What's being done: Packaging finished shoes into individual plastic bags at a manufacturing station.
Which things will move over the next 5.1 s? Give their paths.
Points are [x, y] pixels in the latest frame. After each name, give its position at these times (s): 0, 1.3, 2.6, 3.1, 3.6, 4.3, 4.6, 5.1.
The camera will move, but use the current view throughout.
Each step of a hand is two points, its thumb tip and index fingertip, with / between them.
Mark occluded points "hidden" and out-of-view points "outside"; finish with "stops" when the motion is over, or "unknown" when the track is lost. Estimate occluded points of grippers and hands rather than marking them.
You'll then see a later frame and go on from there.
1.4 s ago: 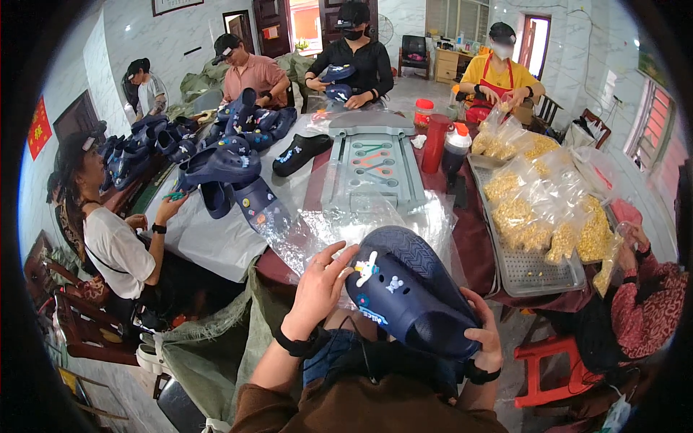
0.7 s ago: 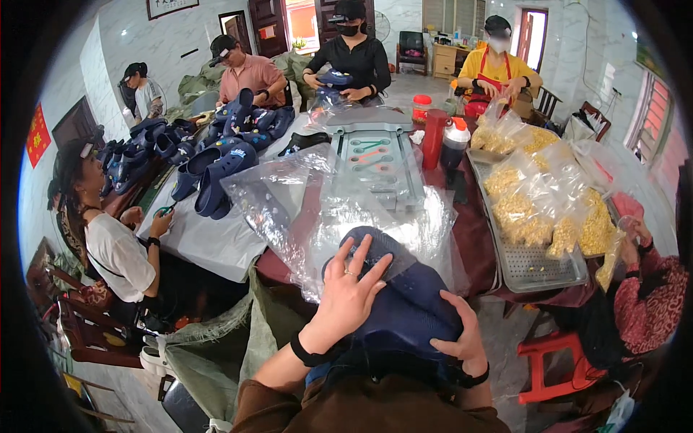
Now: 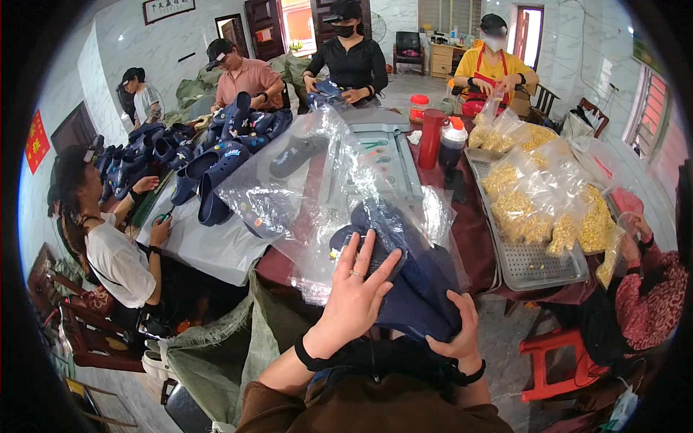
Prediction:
clear plastic bag: [316, 195] [365, 214] [372, 206] [372, 206] [376, 203] [378, 197] [380, 195] [374, 203]
left hand: [383, 283]/[397, 252] [328, 262]/[328, 250] [353, 261]/[341, 251] [348, 277]/[340, 271] [353, 261]/[348, 238] [372, 239]/[352, 234] [356, 229]/[346, 224] [350, 252]/[347, 239]
right hand: [430, 339]/[448, 294] [423, 327]/[443, 287] [442, 315]/[457, 283] [438, 315]/[455, 282] [435, 315]/[453, 281] [436, 314]/[454, 281] [434, 315]/[453, 282] [447, 319]/[457, 284]

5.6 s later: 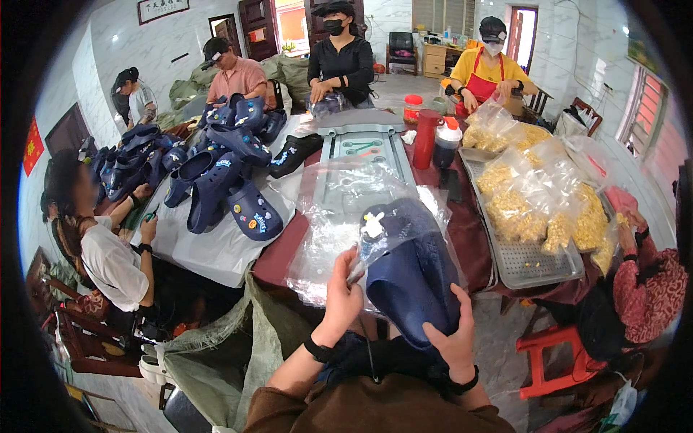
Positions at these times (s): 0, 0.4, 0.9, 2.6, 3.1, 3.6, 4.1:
pair of navy clogs with white charms: [407, 271] [404, 274] [376, 268] [344, 254] [352, 256] [355, 252] [351, 246]
clear plastic bag: [370, 214] [356, 215] [367, 228] [350, 229] [354, 235] stops
left hand: [352, 286]/[355, 251] [357, 290]/[348, 258] [346, 297]/[336, 268] [366, 318]/[350, 289] [372, 324]/[354, 299] [357, 315]/[353, 302] [355, 321]/[355, 314]
right hand: [427, 323]/[454, 287] [424, 327]/[447, 287] [381, 316]/[413, 273] [395, 275]/[397, 274] [381, 327]/[389, 297] [368, 314]/[385, 282] [363, 302]/[383, 277]

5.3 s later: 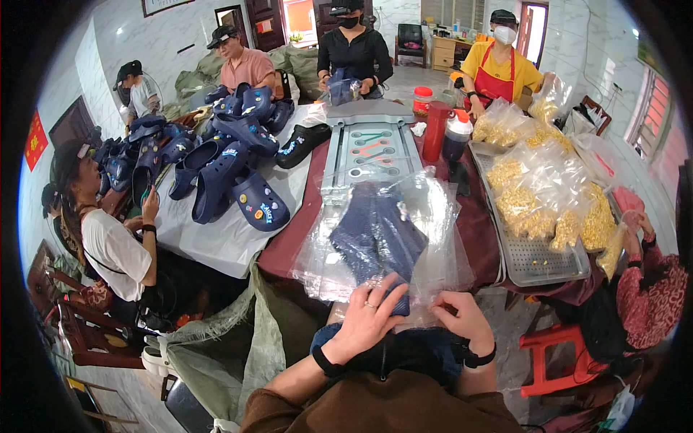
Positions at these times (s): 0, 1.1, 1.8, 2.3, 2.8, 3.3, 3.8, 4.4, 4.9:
pair of navy clogs with white charms: [378, 240] [373, 246] [372, 246] [374, 242] [373, 242] [369, 244] [361, 239] [230, 262] [215, 350]
clear plastic bag: [379, 240] [373, 244] [371, 243] [371, 242] [370, 242] [367, 243] [361, 237] [237, 268] [217, 358]
left hand: [400, 317]/[402, 284] [364, 313]/[367, 292] [348, 297]/[355, 277] [342, 300]/[342, 284] [356, 299]/[336, 273] [360, 313]/[337, 282] [373, 309]/[326, 267] [201, 312]/[173, 274] [197, 353]/[183, 339]
right hand: [435, 305]/[436, 305] [406, 311]/[422, 275] [380, 318]/[395, 262] [383, 308]/[406, 258] [398, 315]/[407, 267] [390, 314]/[411, 263] [375, 336]/[378, 277] [395, 294]/[403, 268] [397, 292]/[403, 271]

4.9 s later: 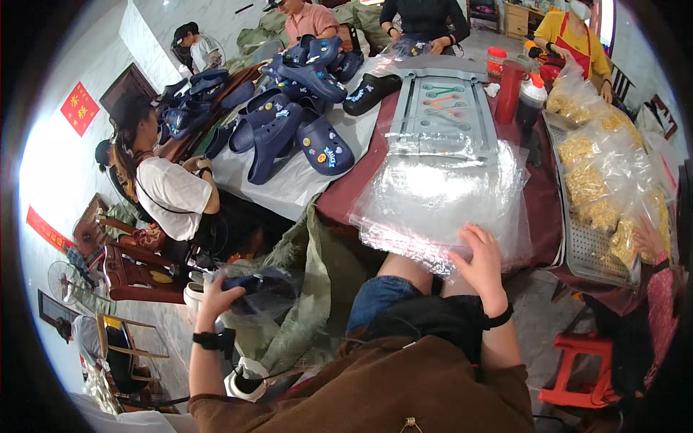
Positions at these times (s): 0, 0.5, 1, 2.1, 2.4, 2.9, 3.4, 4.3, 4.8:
pair of navy clogs with white charms: [258, 290] [291, 294] hidden hidden hidden hidden hidden hidden hidden
clear plastic bag: [258, 298] [289, 303] hidden hidden hidden hidden hidden hidden hidden
navy clog with white and blue charms: [274, 141] [274, 141] [274, 141] [318, 100] [429, 143] [468, 202] [467, 202] [478, 217] [484, 213]
navy clog with round yellow and orange charms: [323, 145] [323, 145] [323, 145] [323, 145] [323, 145] [323, 145] [335, 134] [426, 192] [428, 198]
left hand: [238, 291]/[227, 276] [302, 297]/[272, 275] [313, 202]/[295, 181] [305, 127]/[305, 121] [421, 174]/[422, 164] [327, 135]/[315, 115] [333, 141]/[324, 135] [444, 233]/[426, 209] [417, 232]/[426, 223]
right hand: [453, 254]/[463, 233] [453, 254]/[462, 233] [454, 255]/[464, 234] [453, 257]/[465, 232] [437, 242]/[464, 196] [473, 242]/[493, 210] [473, 243]/[493, 210] [480, 246]/[500, 222] [492, 240]/[502, 225]

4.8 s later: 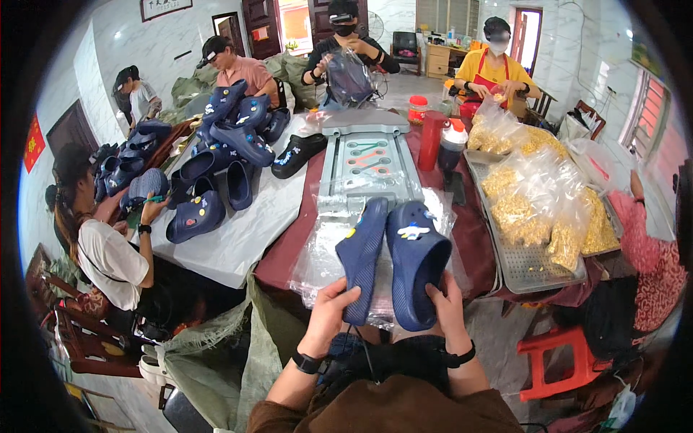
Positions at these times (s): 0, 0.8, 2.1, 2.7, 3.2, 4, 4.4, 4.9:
navy clog with white and blue charms: [416, 262] [417, 257] [437, 244] [454, 254] [497, 248] [420, 270] [425, 281] [423, 272]
navy clog with round yellow and orange charms: [362, 258] [380, 257] [405, 261] [423, 267] [474, 251] [396, 310] [407, 333] [405, 362]
clear plastic bag: [368, 247] [368, 247] [368, 247] [357, 251] [377, 259] [368, 246] [367, 245] [345, 247]
left hand: [357, 290]/[363, 280] [390, 292]/[395, 285] [387, 280]/[396, 284] [328, 198]/[301, 176] [339, 276]/[341, 276] [358, 278]/[360, 266] [372, 287]/[377, 274] [314, 261]/[326, 265]
right hand: [428, 282]/[435, 267] [425, 288]/[428, 269] [438, 297]/[463, 259] [458, 310]/[481, 274] [499, 309]/[507, 280] [462, 341]/[465, 293] [478, 353]/[477, 304] [499, 360]/[488, 300]

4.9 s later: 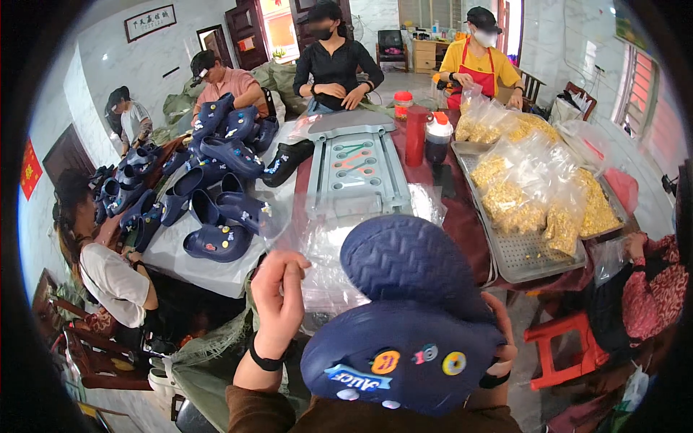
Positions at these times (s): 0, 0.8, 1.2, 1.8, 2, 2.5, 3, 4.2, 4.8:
navy clog with white and blue charms: [412, 268] [403, 277] [413, 266] [418, 263] [420, 260] [424, 259] [414, 263] [424, 260] [403, 270]
navy clog with round yellow and orange charms: [398, 359] [391, 327] [395, 308] [395, 301] [394, 301] [393, 295] [388, 306] [401, 301] [371, 293]
clear plastic bag: [325, 249] [333, 241] [318, 236] [298, 222] [298, 226] [290, 245] [298, 245] [334, 219] [340, 231]
left hand: [297, 264]/[309, 267] [340, 258]/[342, 258] [340, 267]/[345, 262] [338, 268]/[345, 256] [332, 267]/[340, 254] [327, 263]/[333, 253] [343, 239]/[350, 227] [364, 266]/[368, 251] [309, 271]/[314, 265]
right hand: [494, 354]/[481, 293] [467, 339]/[456, 292] [463, 328]/[458, 285] [446, 329]/[458, 286] [447, 328]/[460, 285] [441, 327]/[460, 286] [431, 339]/[449, 299] [435, 331]/[458, 295] [408, 330]/[430, 293]

